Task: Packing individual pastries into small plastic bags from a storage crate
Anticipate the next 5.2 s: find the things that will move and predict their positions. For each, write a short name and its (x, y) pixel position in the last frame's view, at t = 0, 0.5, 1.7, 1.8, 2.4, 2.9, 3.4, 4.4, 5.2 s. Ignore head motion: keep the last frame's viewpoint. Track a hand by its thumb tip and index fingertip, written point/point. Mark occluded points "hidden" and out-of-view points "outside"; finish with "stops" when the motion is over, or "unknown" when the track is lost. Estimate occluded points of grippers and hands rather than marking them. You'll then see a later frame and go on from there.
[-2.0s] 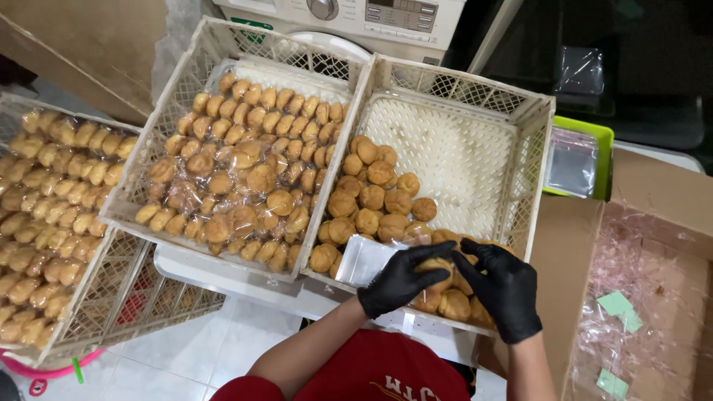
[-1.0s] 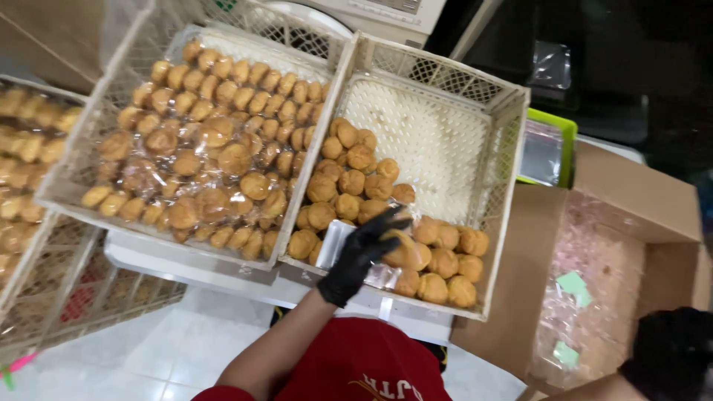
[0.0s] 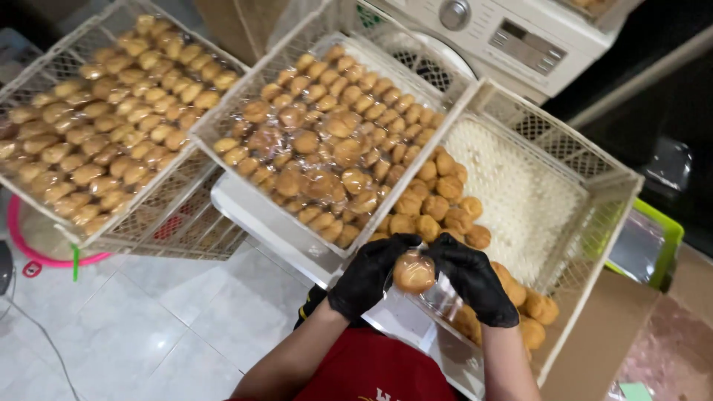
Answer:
bagged golden pastry: (413, 272) (327, 193) (317, 33) stops
bagged golden pastry: hidden hidden hidden hidden (348, 128) (362, 108) (453, 94) (430, 77) (430, 77)
bagged golden pastry: hidden hidden hidden hidden hidden hidden hidden (349, 95) (429, 63)
left hand: (411, 266)/(416, 247) (356, 219)/(341, 191) (241, 106)/(219, 89) stops
right hand: (437, 261)/(434, 255) (373, 213)/(360, 196) (332, 56)/(330, 50) (326, 47)/(333, 42) (394, 85)/(421, 94) (351, 126)/(360, 85) (445, 100)/(450, 80) (348, 126)/(350, 98) (427, 85)/(433, 64)

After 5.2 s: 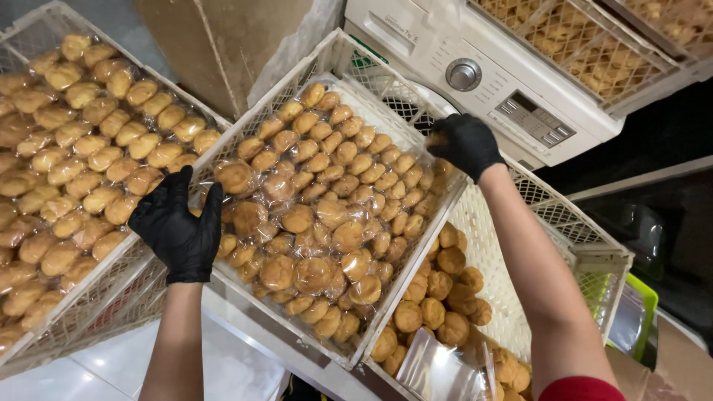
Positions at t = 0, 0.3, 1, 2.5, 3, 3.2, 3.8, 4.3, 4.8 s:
bagged golden pastry: (437, 140) (430, 155) (420, 151) (420, 151) (420, 151) (420, 151) (420, 151) hidden hidden
bagged golden pastry: (348, 236) (348, 236) (348, 236) (348, 236) (348, 236) (348, 236) (334, 206) (389, 143) (397, 129)
bagged golden pastry: hidden hidden (374, 232) (444, 167) stops
right hand: (427, 152)/(432, 131) (426, 160)/(424, 143) (354, 255)/(351, 222) (380, 186)/(374, 178) (395, 143)/(393, 117) (409, 141)/(406, 125) (338, 215)/(338, 197) (397, 142)/(391, 127) (394, 143)/(389, 111)

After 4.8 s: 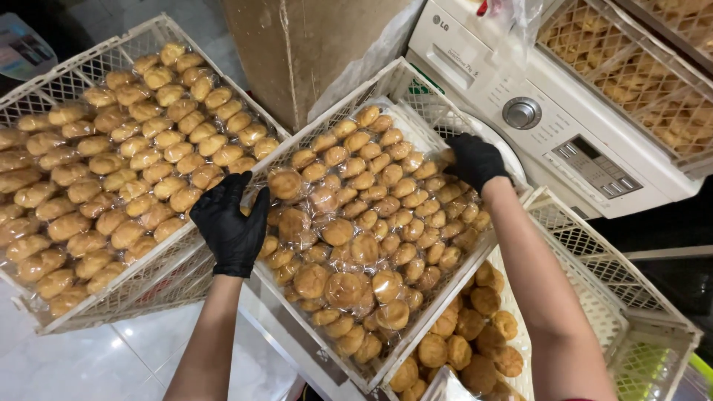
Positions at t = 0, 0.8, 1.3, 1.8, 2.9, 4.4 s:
bagged golden pastry: (364, 248) (364, 248) (402, 181) (436, 154) hidden hidden
bagged golden pastry: (336, 232) (336, 232) (336, 232) (336, 232) (429, 142) hidden
right hand: (441, 170)/(441, 139) (406, 183)/(405, 168) (409, 190)/(412, 162) (437, 153)/(430, 141) (419, 149)/(429, 133) (425, 141)/(421, 119)

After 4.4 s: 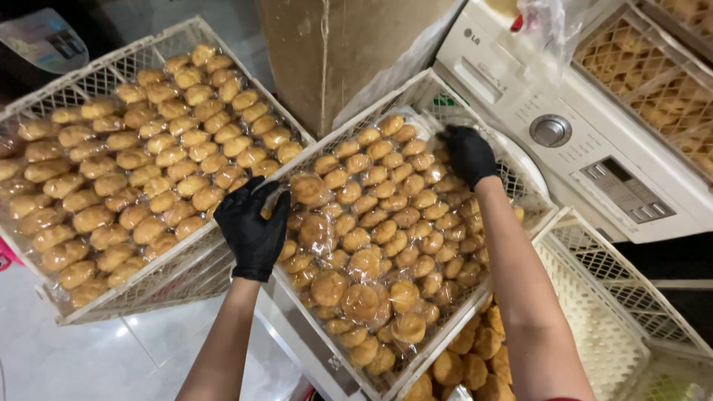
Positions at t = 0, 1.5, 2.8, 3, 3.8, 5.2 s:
bagged golden pastry: (364, 265) (364, 265) (364, 265) (361, 260) (423, 94) (418, 118)
right hand: (445, 150)/(442, 127) (351, 159)/(347, 147) (386, 162)/(383, 142) (363, 312)/(360, 269) (407, 114)/(437, 85) (409, 319)/(416, 297)

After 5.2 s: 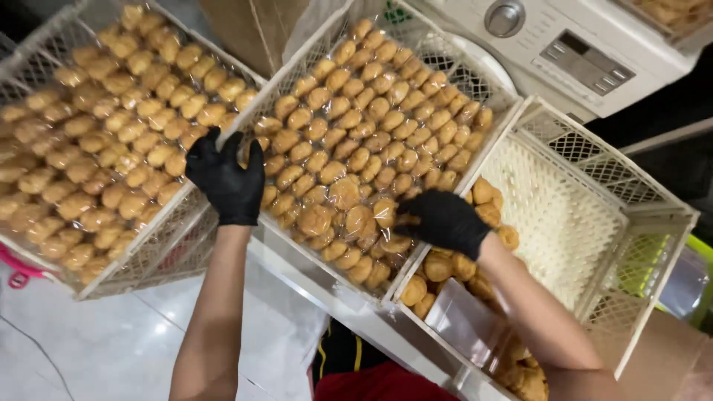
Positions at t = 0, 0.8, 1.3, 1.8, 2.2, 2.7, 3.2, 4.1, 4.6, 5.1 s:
bagged golden pastry: (314, 219) (319, 226) (322, 244) (326, 249) (339, 252) (357, 275) (357, 267) (336, 261) stops
bagged golden pastry: (397, 241) (384, 256) (375, 267) (374, 283) (368, 282) (375, 283) stops
bagged golden pastry: (385, 212) (385, 212) (385, 212) (385, 212) (385, 212) (385, 212) (391, 223) (356, 269) stops
bagged golden pastry: (358, 221) (358, 221) (358, 221) (358, 221) (358, 221) (358, 221) (358, 221) (274, 203) (317, 233) (314, 220)
left hand: (254, 144)/(239, 138) (334, 242)/(316, 203) (306, 249)/(301, 217) (318, 258)/(313, 226) (342, 268)/(333, 229) (359, 296)/(365, 263) (373, 285)/(358, 273) (269, 212)/(243, 172) (322, 261)/(296, 192) (326, 243)/(306, 194)
right hand: (392, 232)/(397, 213) (374, 284)/(367, 260) (379, 282)/(369, 250) (374, 287)/(359, 279) (368, 301)/(357, 276) (401, 240)/(404, 233) (392, 245)/(387, 206) (338, 272)/(319, 241) (337, 260)/(327, 205) (329, 235)/(321, 205)

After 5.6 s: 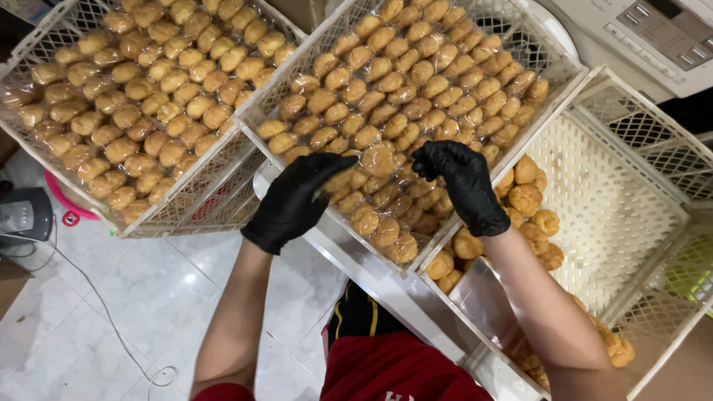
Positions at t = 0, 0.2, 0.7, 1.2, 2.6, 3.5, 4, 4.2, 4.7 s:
bagged golden pastry: (338, 180) (350, 199) stops
bagged golden pastry: (378, 159) (378, 159) (378, 159) (373, 146) hidden hidden hidden hidden hidden
unwrapped golden pastry: hidden hidden hidden hidden (541, 185) (541, 185) (541, 185) (538, 192) (563, 174)
left hand: (328, 195)/(352, 159) (340, 213)/(364, 180) (351, 217)/(360, 197) (329, 189)/(235, 130) (339, 193)/(350, 175) (517, 313)/(509, 283) (525, 295)/(534, 298) (519, 298)/(531, 294) (500, 287)/(506, 262)
right hand: (427, 144)/(420, 147) (433, 144)/(428, 146) (402, 162)/(403, 148) (364, 168)/(377, 141) (601, 377)/(590, 369) (633, 398)/(607, 398) (612, 282)/(606, 292) (540, 204)/(554, 189) (559, 197)/(572, 180)

